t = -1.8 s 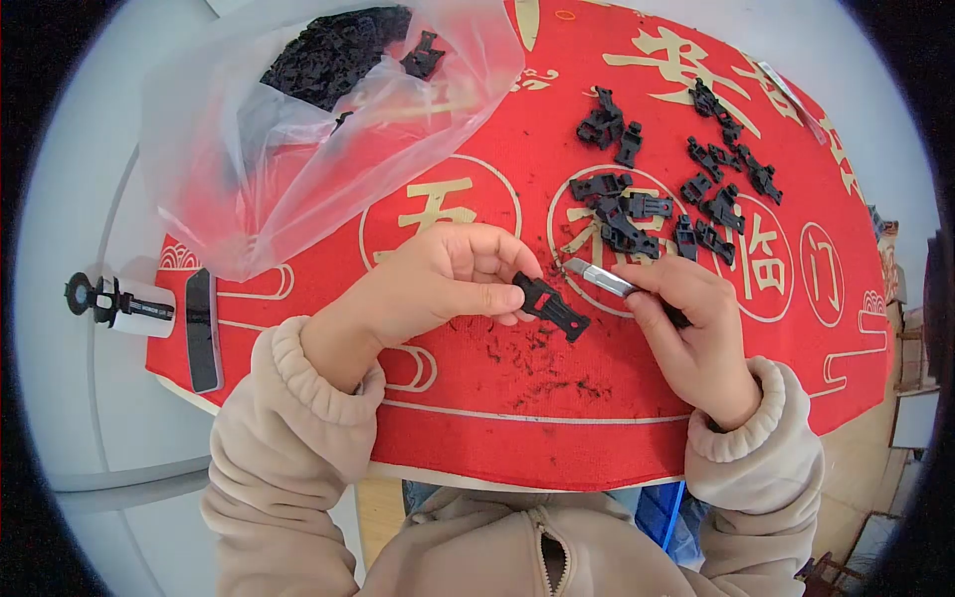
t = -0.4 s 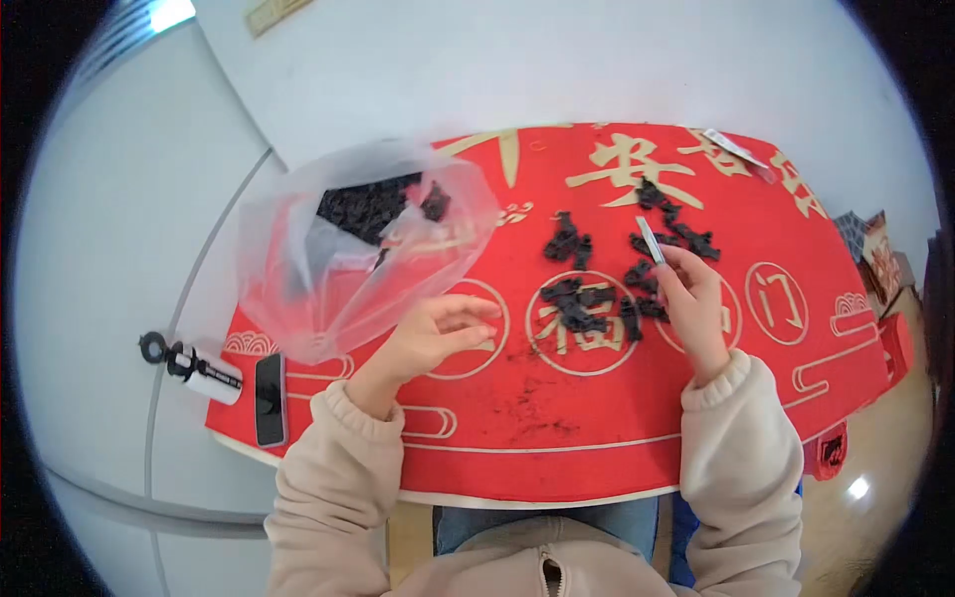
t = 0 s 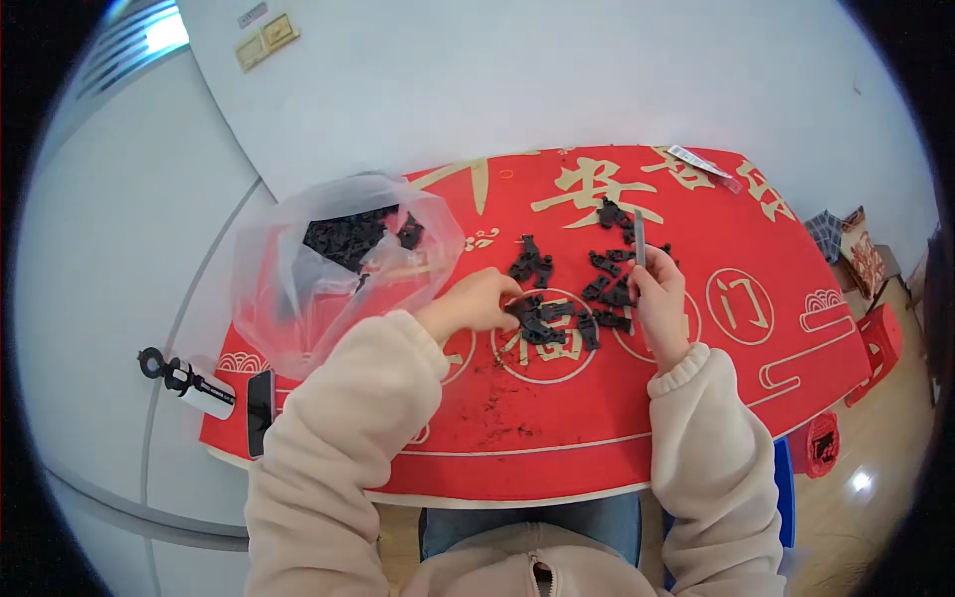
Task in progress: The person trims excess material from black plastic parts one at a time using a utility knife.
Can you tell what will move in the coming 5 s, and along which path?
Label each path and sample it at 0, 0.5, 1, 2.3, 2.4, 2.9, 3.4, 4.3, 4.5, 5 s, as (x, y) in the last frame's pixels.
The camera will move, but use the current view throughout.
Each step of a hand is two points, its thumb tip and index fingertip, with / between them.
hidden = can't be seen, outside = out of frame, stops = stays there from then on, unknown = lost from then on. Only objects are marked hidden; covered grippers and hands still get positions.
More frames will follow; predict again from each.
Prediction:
silver utility knife: (640, 243) (627, 244) (564, 333) (557, 307) (558, 305) (561, 307) (557, 305) (560, 313) (556, 308) (554, 308)
black plastic part: (545, 334) (545, 334) (478, 347) (464, 372) stops
black plastic part: (522, 307) (494, 299) stops
left hand: (510, 318)/(513, 292) (476, 306)/(475, 298) (466, 354)/(473, 332) (320, 458)/(224, 328) (323, 507)/(215, 379) (334, 503)/(226, 352) (345, 467)/(262, 290) (339, 367)/(288, 197) (327, 420)/(266, 247) (428, 374)/(434, 316)
right hand: (633, 266)/(629, 248) (623, 269)/(618, 254) (571, 343)/(560, 334) (565, 329)/(555, 319) stops

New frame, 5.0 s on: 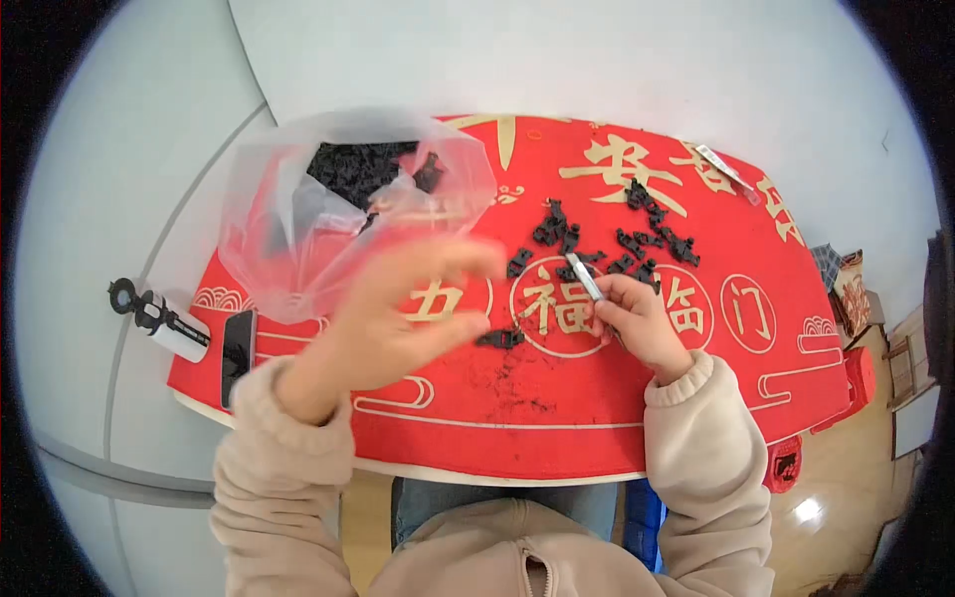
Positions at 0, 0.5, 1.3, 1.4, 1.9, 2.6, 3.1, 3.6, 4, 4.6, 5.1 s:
silver utility knife: (585, 279) (561, 326) (545, 309) (550, 314) (552, 306) (562, 303) (564, 299) (564, 298) (564, 302) hidden hidden
black plastic part: (500, 339) (496, 341) (479, 345) stops
left hand: (472, 335)/(489, 266) (486, 358)/(487, 331) (504, 328)/(498, 299) (513, 333)/(509, 303) (538, 344)/(535, 308) (550, 357)/(546, 311) (621, 404)/(636, 311) outside/(692, 409) outside/(120, 256) (359, 354)/(538, 219) (548, 338)/(597, 246)
right hand: (594, 304)/(582, 293) (574, 335)/(563, 317) (566, 330)/(551, 309) (569, 330)/(556, 311) (572, 328)/(561, 305) (580, 320)/(567, 304) (583, 317)/(572, 296) (580, 317)/(573, 307) stops

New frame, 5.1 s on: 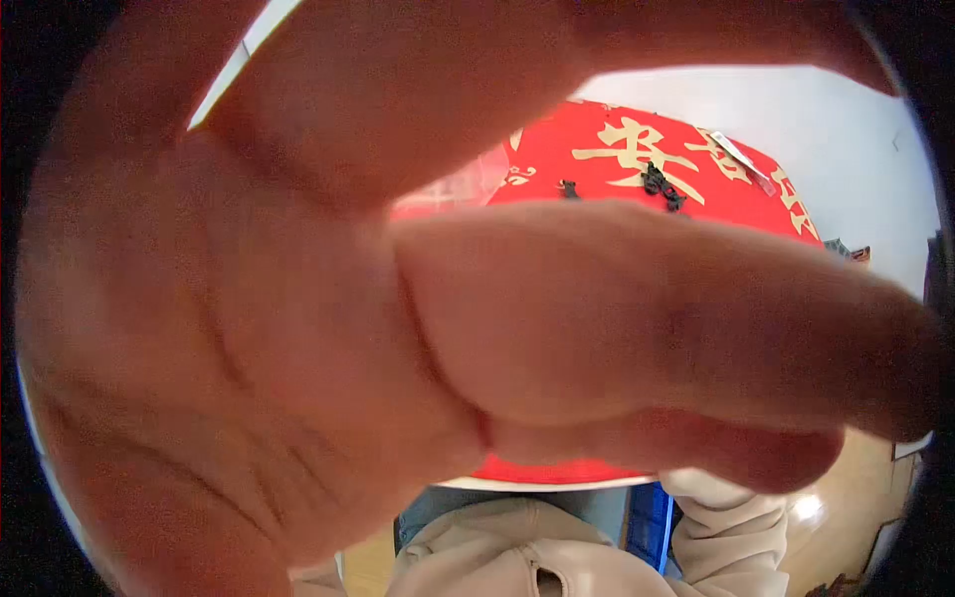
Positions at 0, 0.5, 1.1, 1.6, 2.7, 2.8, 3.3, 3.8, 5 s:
silver utility knife: hidden (584, 305) (563, 316) (554, 323) (537, 343) (538, 343) (538, 338) (540, 343) (540, 349)
left hand: (626, 357)/(663, 230) (517, 405)/(549, 289) (495, 356)/(490, 333) (491, 356)/(485, 329) (492, 363)/(489, 332) (492, 362)/(490, 332) (490, 359)/(492, 330) (483, 356)/(499, 328) (480, 351)/(493, 330)
right hand: (606, 311)/(593, 296) (602, 314)/(589, 296) (587, 333)/(571, 310) (577, 340)/(563, 313) (576, 362)/(548, 332) (576, 365)/(549, 332) (576, 360)/(550, 329) (575, 358)/(550, 332) (575, 362)/(550, 341)

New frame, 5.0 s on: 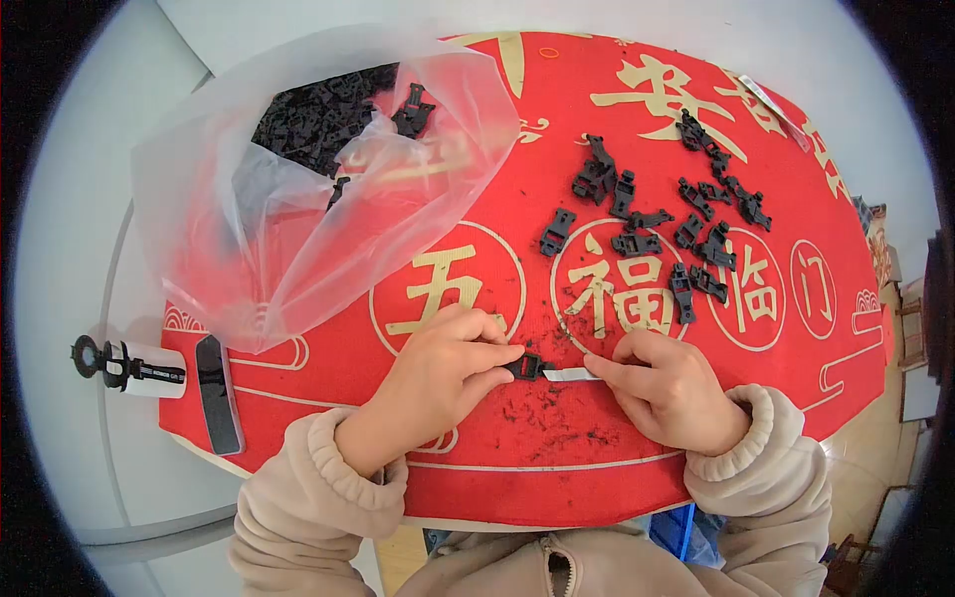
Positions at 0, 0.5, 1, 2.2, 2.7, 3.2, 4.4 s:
silver utility knife: (577, 375) (588, 352) (623, 310) (584, 369) (584, 368) (582, 369) (573, 378)
left hand: (502, 381)/(516, 353) (502, 382)/(516, 355) (512, 385)/(520, 353) (538, 409)/(533, 366) stops
right hand: (620, 387)/(592, 366) (629, 368)/(604, 343) (653, 345)/(634, 298) (605, 394)/(585, 359) (604, 394)/(585, 359) (598, 394)/(581, 363) (592, 406)/(574, 370)

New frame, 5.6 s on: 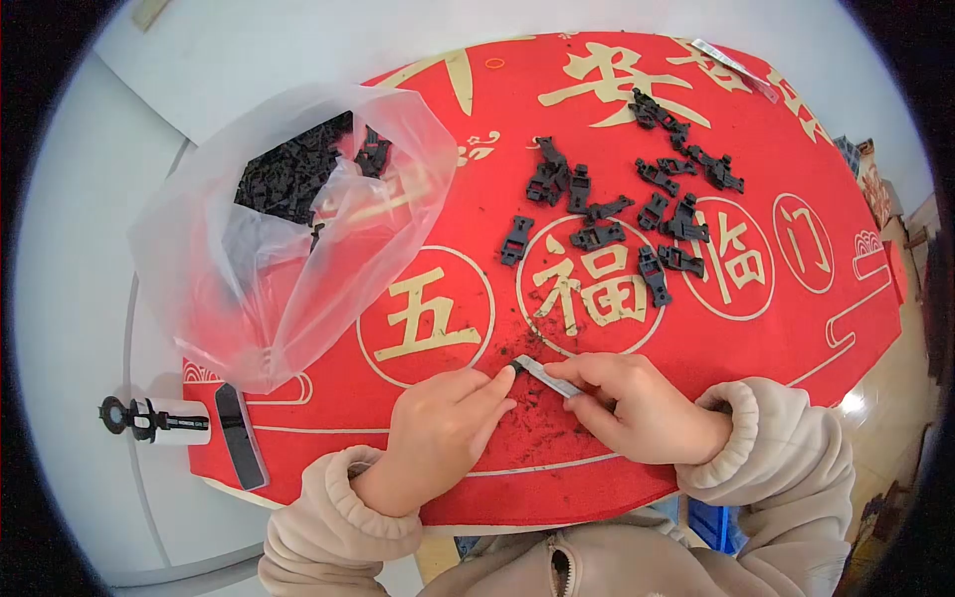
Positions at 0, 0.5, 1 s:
silver utility knife: (554, 382) (573, 349) (572, 333)
left hand: (508, 410)/(508, 374) (503, 405)/(497, 374) (497, 389)/(485, 366)
right hand: (575, 404)/(551, 375) (589, 357)/(559, 333) (590, 366)/(561, 315)

